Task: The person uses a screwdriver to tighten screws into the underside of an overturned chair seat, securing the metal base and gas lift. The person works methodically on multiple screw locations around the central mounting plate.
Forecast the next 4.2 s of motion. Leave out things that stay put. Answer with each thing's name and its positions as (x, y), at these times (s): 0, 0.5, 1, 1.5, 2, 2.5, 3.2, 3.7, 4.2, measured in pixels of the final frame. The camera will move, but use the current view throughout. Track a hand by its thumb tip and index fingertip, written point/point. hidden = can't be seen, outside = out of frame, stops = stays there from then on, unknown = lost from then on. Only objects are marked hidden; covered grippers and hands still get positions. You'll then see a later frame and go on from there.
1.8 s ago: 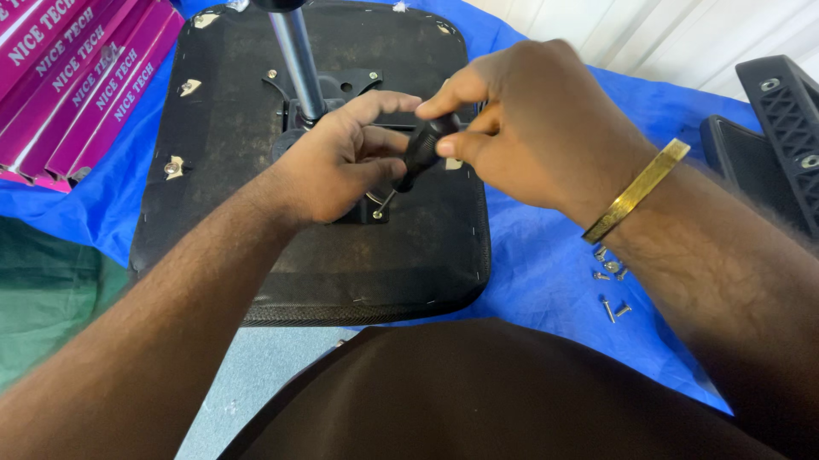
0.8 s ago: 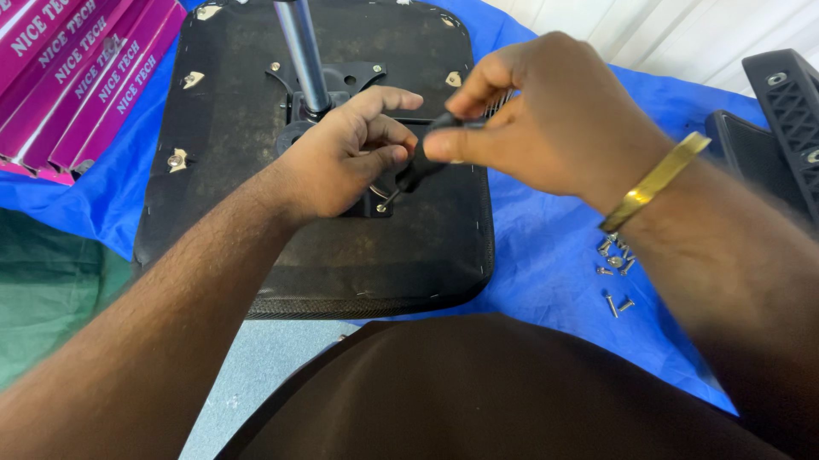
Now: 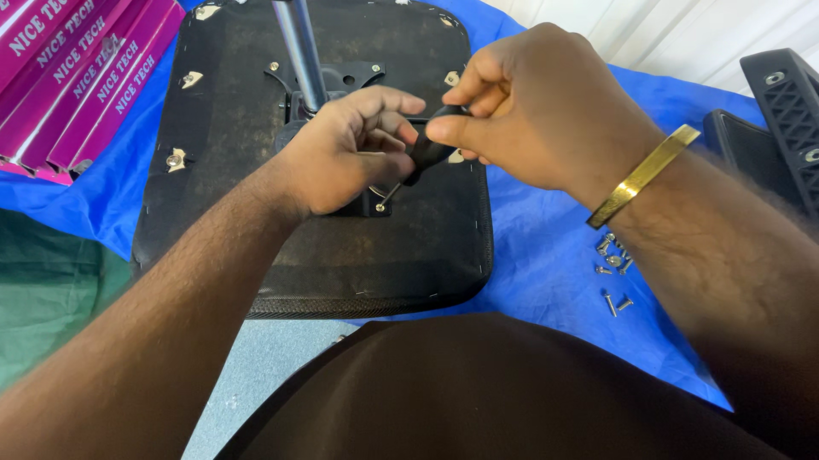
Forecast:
left hand: (406, 163)/(423, 109) (407, 150)/(427, 124) (413, 174)/(427, 116) (418, 181)/(421, 120) (416, 182)/(428, 121) (398, 151)/(420, 114) (416, 165)/(421, 103) (417, 157)/(427, 116) (424, 171)/(432, 129)
right hand: (435, 131)/(452, 103) (438, 126)/(438, 94) (433, 138)/(429, 103) (439, 148)/(472, 133) (438, 137)/(452, 116) (464, 138)/(447, 94) (450, 132)/(461, 97) (446, 145)/(440, 112) (437, 132)/(481, 143)

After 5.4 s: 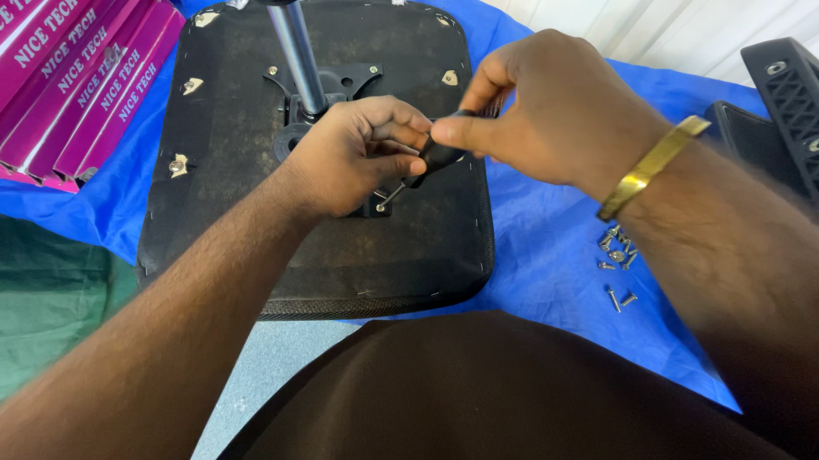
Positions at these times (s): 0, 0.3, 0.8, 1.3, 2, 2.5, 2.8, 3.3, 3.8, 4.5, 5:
left hand: (422, 163)/(431, 134) (409, 157)/(425, 134) (424, 181)/(426, 164) (437, 181)/(445, 145) (436, 170)/(444, 127) (420, 168)/(424, 121) (442, 190)/(446, 140) (409, 137)/(416, 95) (410, 168)/(416, 161) (410, 166)/(419, 157) (412, 183)/(424, 165)
right hand: (447, 136)/(478, 128) (443, 134)/(459, 133) (469, 167)/(451, 142) (445, 135)/(471, 133) (432, 123)/(446, 105) (440, 138)/(473, 133) (433, 132)/(485, 150) (443, 142)/(460, 119) (449, 137)/(465, 116) (442, 134)/(469, 132) (468, 151)/(472, 115)

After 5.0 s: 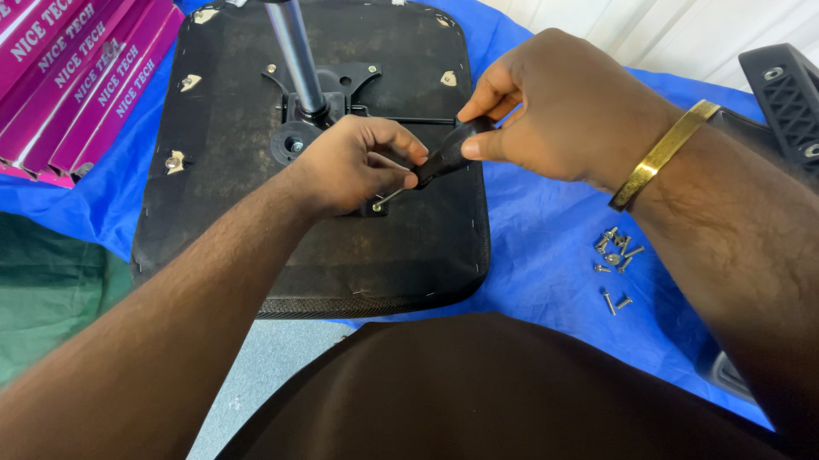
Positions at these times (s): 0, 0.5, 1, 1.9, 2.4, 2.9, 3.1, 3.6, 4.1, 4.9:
black-handled screwdriver: (438, 162) (445, 166) (448, 176) (452, 200) (436, 227) (426, 236) (429, 232) (428, 221) (444, 206) (445, 213)
left hand: (412, 182)/(424, 165) (435, 194)/(453, 157) (418, 164)/(425, 147) (360, 242)/(366, 214) stops
right hand: (468, 150)/(472, 115) (468, 150)/(495, 143) (494, 173)/(500, 139) (495, 211)/(480, 188) (460, 248)/(466, 229) (419, 253)/(437, 236) (427, 287)/(439, 215) (438, 238)/(450, 227) (465, 218)/(479, 211) (458, 224)/(480, 222)

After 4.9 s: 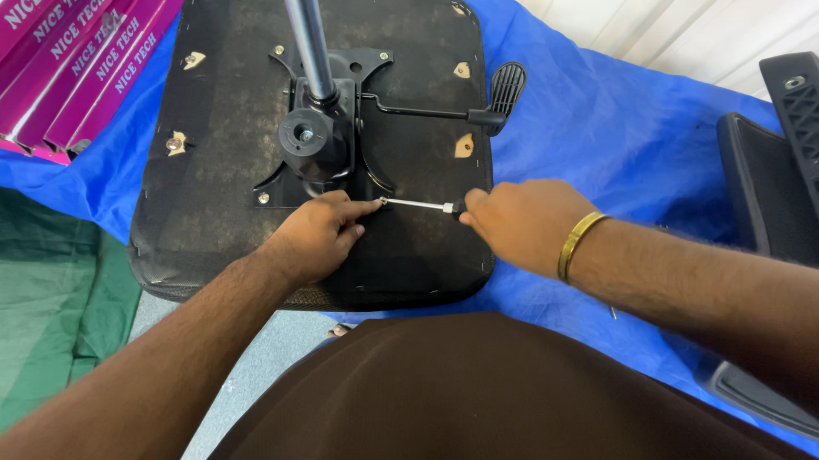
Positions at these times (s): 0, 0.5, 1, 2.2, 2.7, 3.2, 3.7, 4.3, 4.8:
black-handled screwdriver: (456, 208) (446, 210) (446, 222) (436, 208) (438, 214) (429, 206) (440, 211) (437, 207) (443, 198)
left hand: (361, 230)/(377, 209) (363, 228)/(378, 207) (362, 231)/(378, 209) (363, 233)/(377, 205) (362, 227)/(378, 202) (358, 230)/(376, 203) (359, 230)/(375, 205) (361, 225)/(370, 201) (360, 207)/(365, 194)
right hand: (469, 221)/(491, 219) (464, 231)/(472, 207) (440, 235)/(457, 217) (480, 228)/(472, 212) (471, 236)/(467, 224) (469, 227)/(466, 225) (492, 241)/(470, 209) (456, 220)/(473, 227) (441, 214)/(463, 216)

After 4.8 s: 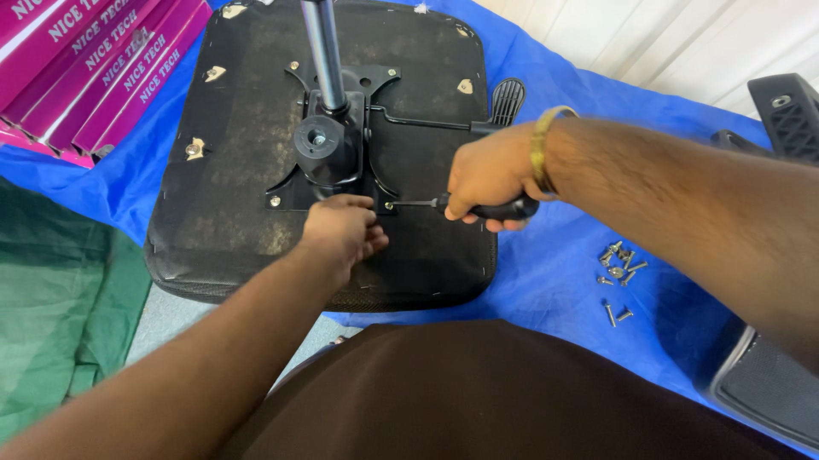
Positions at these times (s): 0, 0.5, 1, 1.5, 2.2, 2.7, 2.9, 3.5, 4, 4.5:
black-handled screwdriver: (452, 204) (459, 236) (458, 232) (459, 234) (471, 217) (465, 192) (469, 181) (429, 260) (483, 220) (475, 213)
left hand: (372, 213)/(376, 202) (377, 229)/(388, 205) (379, 233)/(389, 210) (379, 234)/(390, 212) (428, 222)/(429, 207) (417, 211)/(420, 199) (367, 224)/(392, 180) (390, 230)/(390, 220) stops
right hand: (450, 219)/(471, 221) (463, 243)/(465, 240) (458, 237)/(460, 241) (457, 240)/(461, 244) (460, 194)/(445, 160) (530, 206)/(495, 184) (532, 189)/(499, 156) (452, 306)/(430, 267) (494, 236)/(494, 213) (485, 225)/(488, 211)

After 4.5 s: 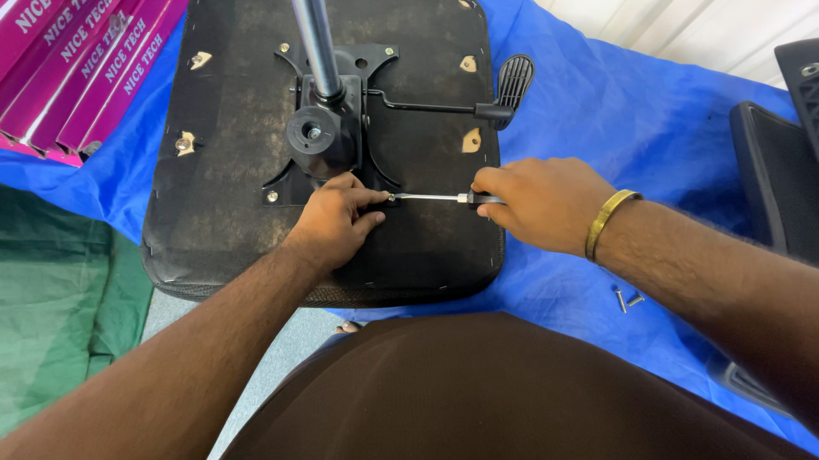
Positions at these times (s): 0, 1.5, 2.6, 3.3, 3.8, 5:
black-handled screwdriver: (473, 198) (454, 185) (454, 195) (440, 209) (435, 199) (433, 190)
left hand: (382, 220)/(387, 202) (378, 218)/(389, 203) (375, 215)/(387, 202) (381, 214)/(384, 213) (394, 203)/(386, 202) (386, 219)/(391, 199)
right hand: (484, 211)/(488, 195) (486, 197)/(488, 174) (461, 210)/(482, 205) (437, 227)/(481, 227) (476, 210)/(445, 184) (473, 197)/(469, 192)

